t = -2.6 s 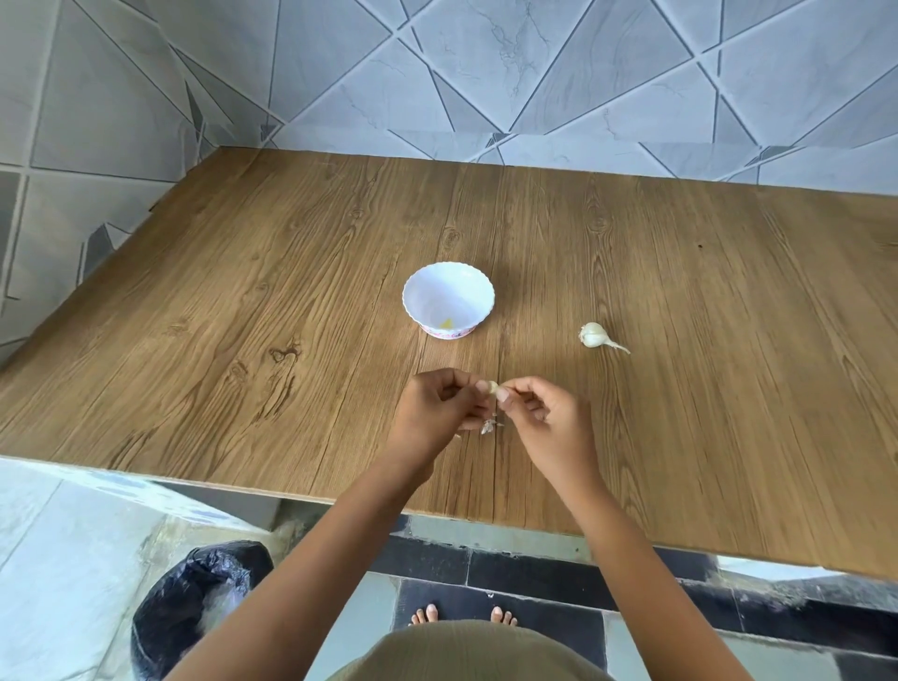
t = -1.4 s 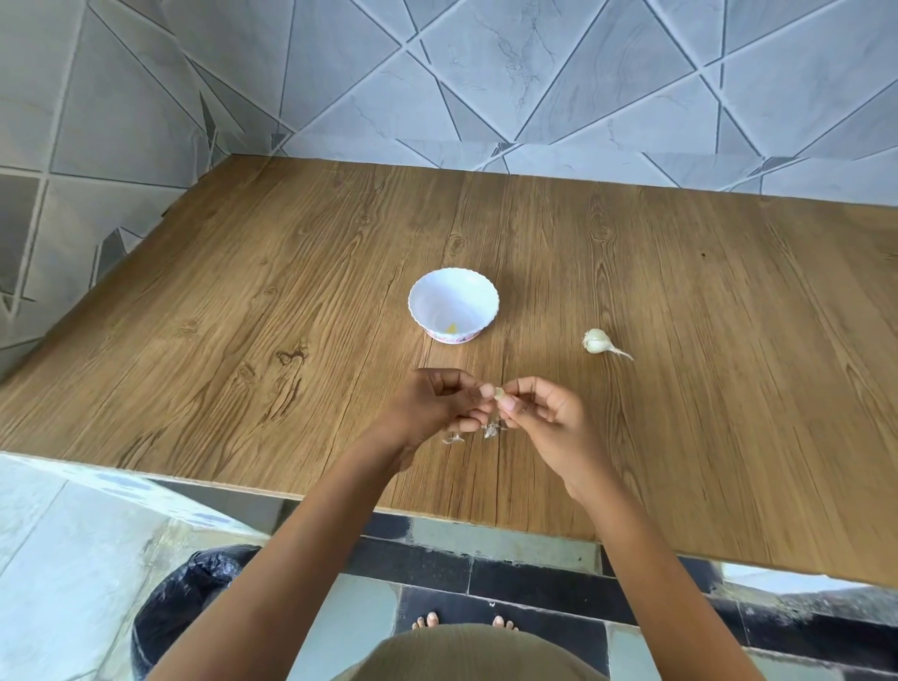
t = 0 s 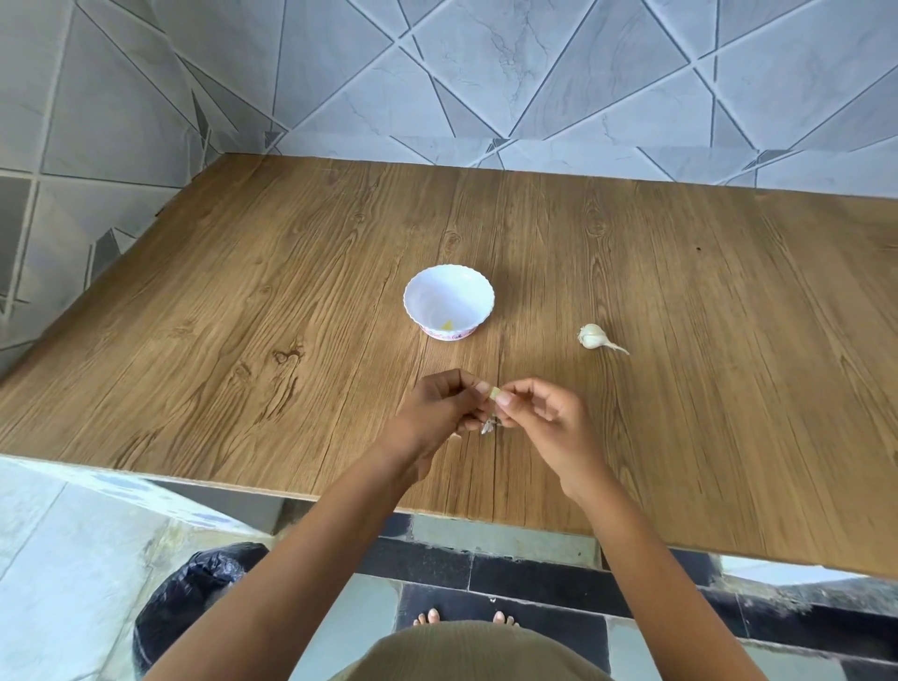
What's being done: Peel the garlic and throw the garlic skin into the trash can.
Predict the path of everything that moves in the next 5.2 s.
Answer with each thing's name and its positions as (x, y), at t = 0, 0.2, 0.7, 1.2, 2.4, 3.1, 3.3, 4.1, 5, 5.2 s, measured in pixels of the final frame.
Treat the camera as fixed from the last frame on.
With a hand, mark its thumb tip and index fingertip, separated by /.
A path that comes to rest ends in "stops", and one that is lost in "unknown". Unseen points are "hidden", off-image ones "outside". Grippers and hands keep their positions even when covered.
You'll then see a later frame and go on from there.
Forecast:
small garlic clove: (494, 393) (500, 398) (499, 390) (514, 382) (503, 383) (505, 396) (505, 398) (490, 395) (478, 401) (485, 403)
left hand: (489, 385)/(491, 397) (492, 387)/(493, 395) (490, 380)/(495, 404) (469, 379)/(472, 396) (497, 381)/(509, 391) (503, 396)/(506, 392) (499, 393)/(506, 391) (479, 393)/(499, 384) (470, 405)/(459, 387) (463, 408)/(457, 410)
right hand: (494, 394)/(491, 399) (496, 401)/(487, 408) (496, 389)/(497, 398) (513, 386)/(508, 386) (505, 390)/(502, 375) (507, 403)/(506, 397) (508, 399)/(509, 401) (511, 393)/(520, 416) (480, 407)/(482, 388) (484, 406)/(491, 386)

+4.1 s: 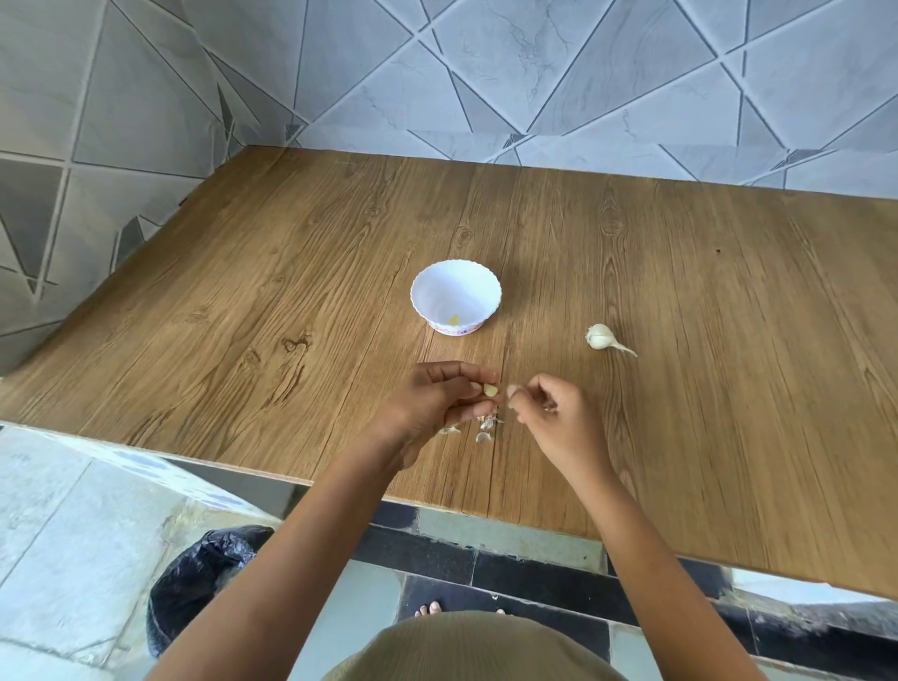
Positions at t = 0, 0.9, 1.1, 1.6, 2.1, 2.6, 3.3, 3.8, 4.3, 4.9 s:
small garlic clove: (490, 390) (478, 397) (486, 398) (464, 383) (410, 365) stops
papery garlic skin pieces: (487, 425) (487, 425) (487, 425) (487, 425) (487, 425) (481, 419) (466, 426) (456, 430) (448, 448) (436, 424)
left hand: (479, 388)/(499, 380) (470, 400)/(459, 382) (464, 403)/(457, 404) (460, 383)/(458, 384) (405, 366)/(400, 363) (415, 386)/(433, 380) (406, 385)/(421, 378) (424, 386)/(438, 382) (407, 392)/(423, 387) (423, 366)/(461, 359)
right hand: (512, 390)/(520, 413) (480, 403)/(483, 384) (485, 402)/(492, 382) (476, 397)/(483, 375) (465, 423)/(498, 382) (464, 432)/(506, 392) (437, 422)/(439, 399) (458, 448)/(465, 409) (473, 464)/(444, 445) (422, 391)/(406, 370)

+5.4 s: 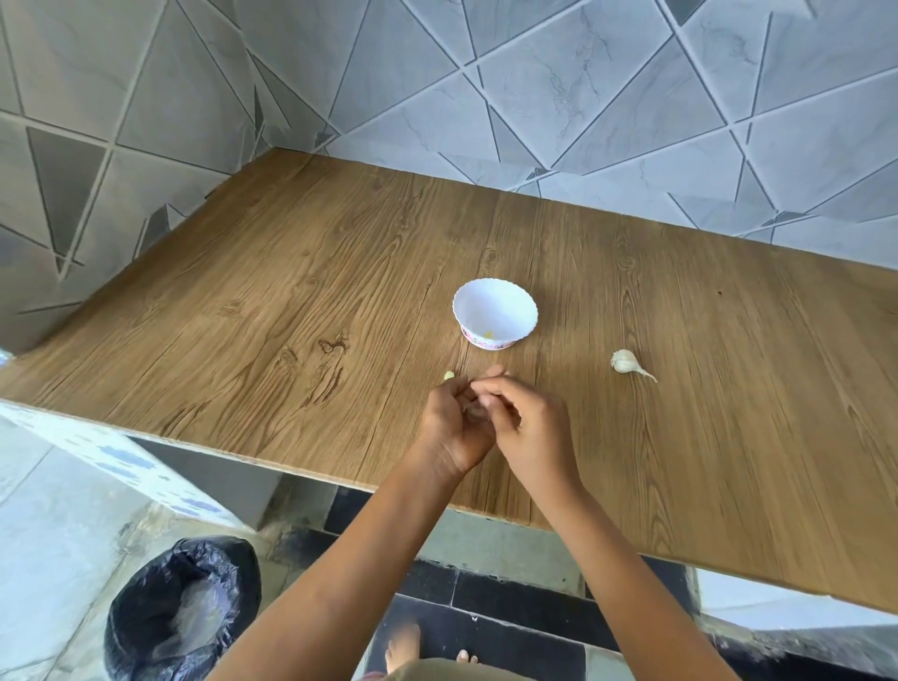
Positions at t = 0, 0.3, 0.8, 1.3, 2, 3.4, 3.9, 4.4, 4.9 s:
papery garlic skin pieces: (474, 409) (465, 416) (461, 422) (463, 427) (472, 419) (475, 414) (416, 437) (118, 628) outside
left hand: (472, 380)/(510, 373) (460, 384)/(500, 380) (457, 388)/(494, 385) (455, 393)/(494, 391) (465, 389)/(504, 386) (464, 381)/(505, 380) (409, 405)/(443, 392) (93, 587)/(128, 549) outside
right hand: (491, 398)/(474, 385) (526, 435)/(525, 404) (509, 467)/(511, 450) (527, 431)/(527, 437) (519, 411)/(505, 408) (488, 411)/(500, 407) (464, 421)/(462, 384) (189, 557)/(179, 507) (57, 602)/(50, 572)

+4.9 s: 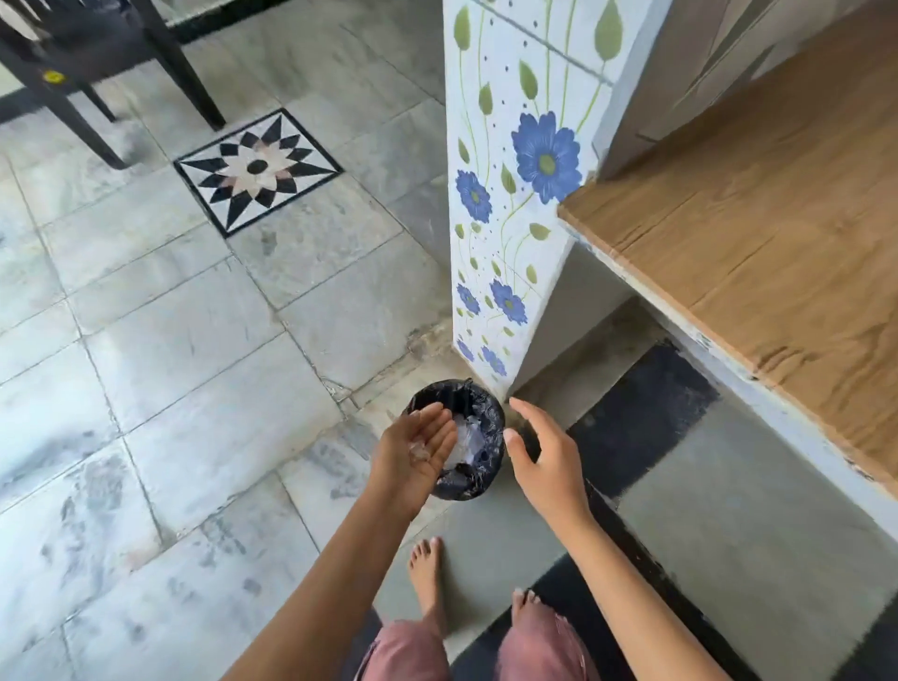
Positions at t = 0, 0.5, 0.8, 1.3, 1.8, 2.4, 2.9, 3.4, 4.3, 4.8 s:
left hand: (424, 417)/(444, 409) (437, 423)/(446, 423) (425, 423)/(433, 424) (435, 517)/(431, 514) (443, 396)/(445, 387) (728, 503)/(721, 425) outside outside outside outside
right hand: (510, 431)/(509, 400) (464, 434)/(462, 421) (456, 426)/(454, 419) (423, 420)/(424, 405) (468, 408)/(480, 389) (808, 571)/(864, 525) outside outside outside outside

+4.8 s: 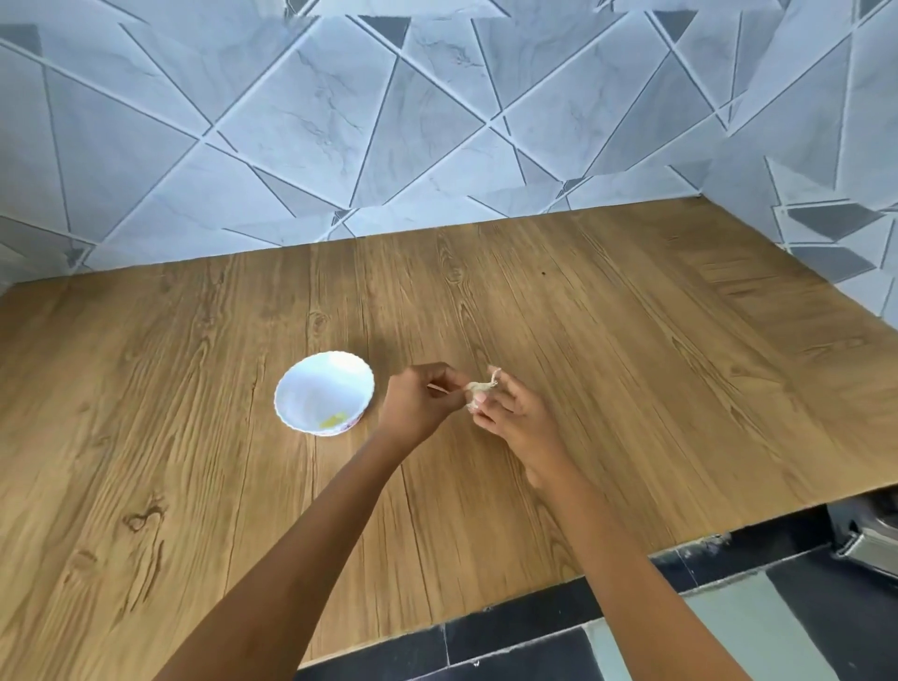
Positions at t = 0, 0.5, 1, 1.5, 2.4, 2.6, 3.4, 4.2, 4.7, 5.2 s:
white garlic bulb with stem: (478, 396) (466, 402) (464, 386) (458, 393) stops
small garlic clove: hidden hidden (425, 412) (414, 460) hidden hidden (390, 519) (399, 511) (424, 510) (398, 501)
left hand: (471, 394)/(469, 390) (448, 397)/(455, 394) (425, 408)/(429, 400) (411, 462)/(415, 450) (393, 508)/(390, 497) (398, 508)/(391, 486) (393, 513)/(391, 510) (393, 509)/(393, 523) (410, 516)/(413, 518) (391, 511)/(387, 497)
right hand: (474, 394)/(482, 366) (460, 398)/(453, 385) (458, 376)/(461, 384) (467, 431)/(480, 394) (447, 505)/(456, 458) (447, 506)/(454, 456) (400, 522)/(393, 513) (405, 514)/(400, 512) (433, 506)/(423, 497) (412, 504)/(409, 500)

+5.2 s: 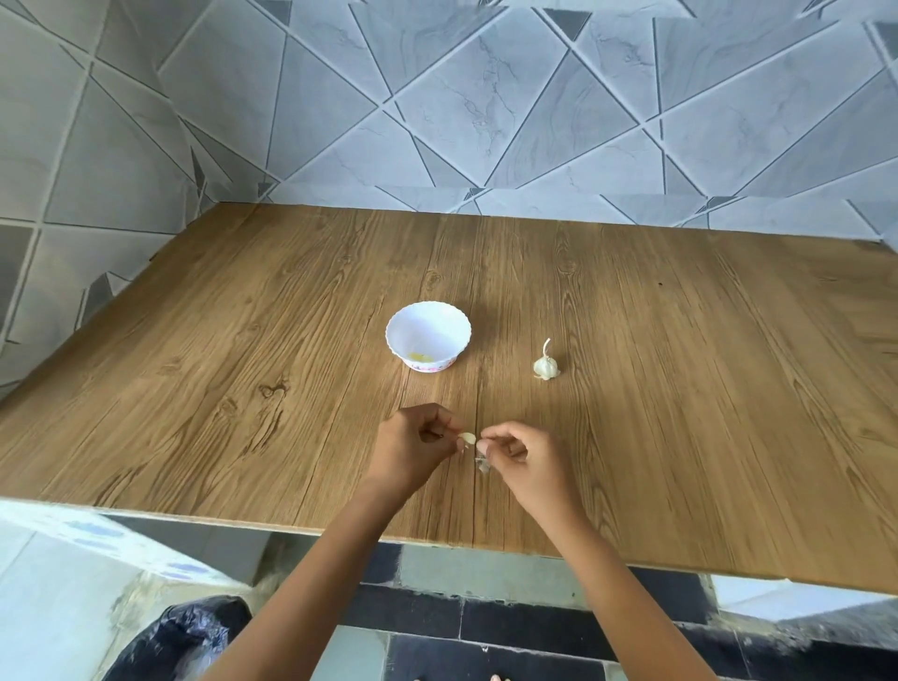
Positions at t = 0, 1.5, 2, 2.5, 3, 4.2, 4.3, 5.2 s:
small garlic clove: (469, 438) (479, 428) (469, 439) (485, 437) (474, 429) (479, 427) (482, 425) (475, 421)
left hand: (461, 444)/(461, 431) (474, 426)/(472, 425) (468, 438)/(466, 447) (480, 430)/(480, 428) (472, 436)/(473, 425) (474, 431)/(479, 430) (471, 422)/(473, 420) (468, 420)/(468, 420)
right hand: (480, 445)/(478, 441) (482, 434)/(482, 420) (485, 438)/(477, 433) (484, 440)/(480, 442) (480, 427)/(474, 424) (483, 430)/(480, 421) (483, 428)/(480, 423) (478, 423)/(476, 420)

